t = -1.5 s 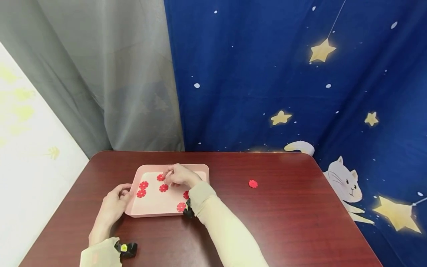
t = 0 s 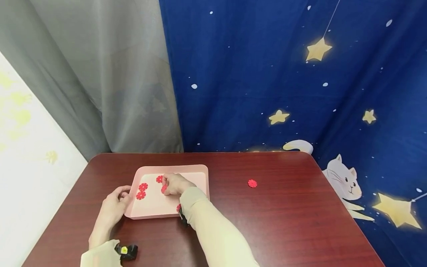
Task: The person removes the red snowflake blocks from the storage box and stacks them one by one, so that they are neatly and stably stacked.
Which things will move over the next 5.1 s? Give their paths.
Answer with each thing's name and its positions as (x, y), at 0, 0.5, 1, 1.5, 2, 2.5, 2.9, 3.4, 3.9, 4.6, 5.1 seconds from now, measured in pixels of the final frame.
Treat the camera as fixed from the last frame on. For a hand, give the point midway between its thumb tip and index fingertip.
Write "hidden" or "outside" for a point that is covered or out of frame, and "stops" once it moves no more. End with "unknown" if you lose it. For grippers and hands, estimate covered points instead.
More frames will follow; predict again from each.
red snowflake block: (163, 189) (164, 189) (176, 177) (213, 173) (241, 176) (256, 182) (256, 182) (253, 182) stops
right hand: (160, 191) (160, 188) (174, 175) (210, 172) (239, 176) (254, 182) (254, 182) (252, 182) (252, 183) (254, 182) (252, 176)

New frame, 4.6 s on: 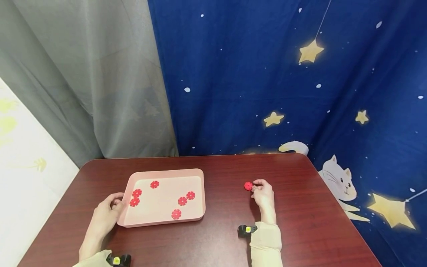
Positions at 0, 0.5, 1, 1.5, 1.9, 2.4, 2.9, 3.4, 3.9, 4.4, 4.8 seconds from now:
red snowflake block: (191, 196) (191, 196) (191, 196) (191, 196) (191, 196) (191, 196) (191, 196) (188, 196) (187, 197) (185, 192) (180, 194)
right hand: (250, 185) (247, 179) (235, 178) (218, 183) (201, 189) (187, 192) (184, 191) (186, 197) (186, 198) (183, 197) (180, 194)

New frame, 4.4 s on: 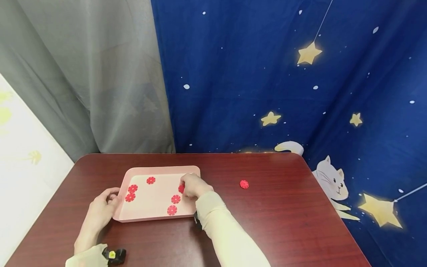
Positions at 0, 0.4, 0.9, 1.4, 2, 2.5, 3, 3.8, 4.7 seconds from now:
red snowflake block: (181, 188) (177, 190) (183, 176) (220, 169) (248, 180) (246, 182) stops
right hand: (179, 193) (177, 191) (183, 177) (220, 171) (247, 181) (245, 184) stops

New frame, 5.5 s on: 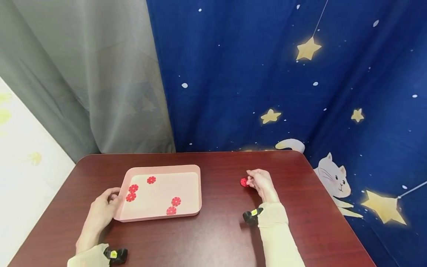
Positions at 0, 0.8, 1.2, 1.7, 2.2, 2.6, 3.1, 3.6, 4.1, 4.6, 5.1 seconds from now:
red snowflake block: (176, 201) (176, 201) (176, 201) (175, 201) (175, 201) (175, 200) (177, 199) (177, 198) (176, 186) (197, 177) (230, 174)
right hand: (243, 173) (189, 174) (173, 191) (171, 201) (171, 201) (171, 202) (172, 201) (172, 200) (173, 186) (194, 176) (228, 174)

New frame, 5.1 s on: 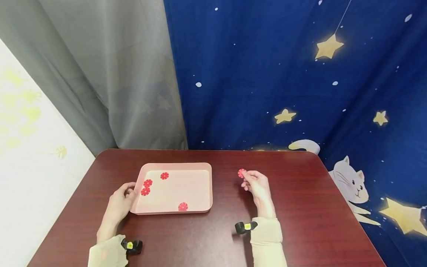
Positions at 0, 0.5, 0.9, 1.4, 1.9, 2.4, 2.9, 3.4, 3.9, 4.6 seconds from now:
red snowflake block: (242, 174) (256, 179) (259, 181) (256, 182) stops
right hand: (239, 174) (255, 181) (258, 182) (256, 184) (256, 184) (259, 185) (260, 186) (260, 186) (236, 175) (189, 191)

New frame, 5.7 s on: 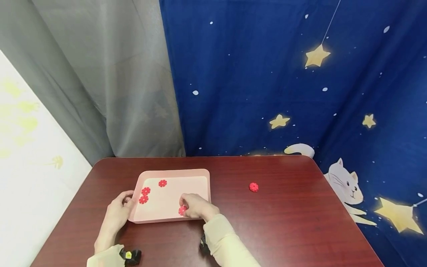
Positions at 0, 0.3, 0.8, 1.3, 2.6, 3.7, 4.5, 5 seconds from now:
red snowflake block: (183, 211) (184, 207) (186, 203) (202, 179) (257, 185) (253, 186) stops
right hand: (179, 212) (180, 209) (181, 206) (199, 184) (256, 189) (254, 191) (248, 183) (224, 181)

